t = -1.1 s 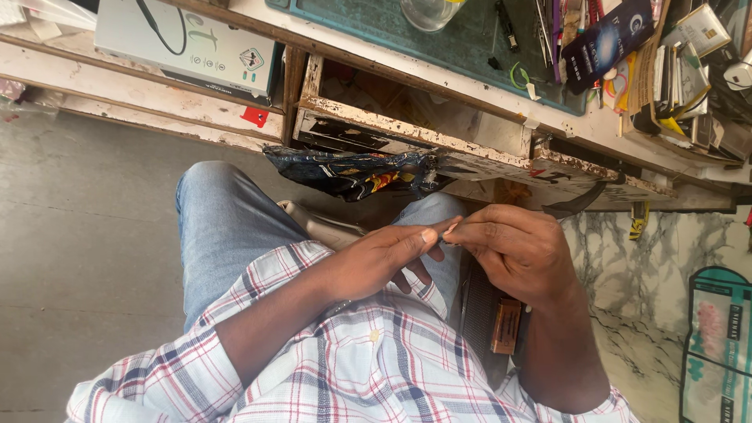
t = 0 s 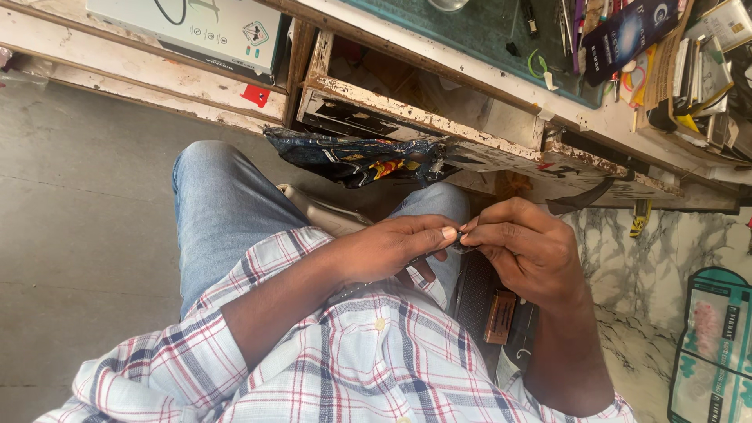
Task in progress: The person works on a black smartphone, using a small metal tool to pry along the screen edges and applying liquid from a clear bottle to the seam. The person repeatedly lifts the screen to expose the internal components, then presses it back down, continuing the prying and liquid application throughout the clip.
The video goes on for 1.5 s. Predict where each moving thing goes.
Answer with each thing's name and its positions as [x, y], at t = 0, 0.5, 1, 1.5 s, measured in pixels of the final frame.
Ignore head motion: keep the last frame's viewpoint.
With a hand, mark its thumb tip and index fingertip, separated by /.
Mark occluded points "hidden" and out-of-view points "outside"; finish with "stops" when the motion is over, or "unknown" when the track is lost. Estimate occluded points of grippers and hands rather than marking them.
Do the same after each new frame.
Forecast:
black smartphone: [403, 266] [392, 265] [376, 266] [362, 270]
left hand: [450, 231]/[466, 237] [447, 226]/[460, 242] [426, 220]/[449, 227] [429, 225]/[447, 231]
right hand: [471, 236]/[467, 234] [454, 245]/[447, 241] [407, 259]/[398, 257] [369, 279]/[361, 280]

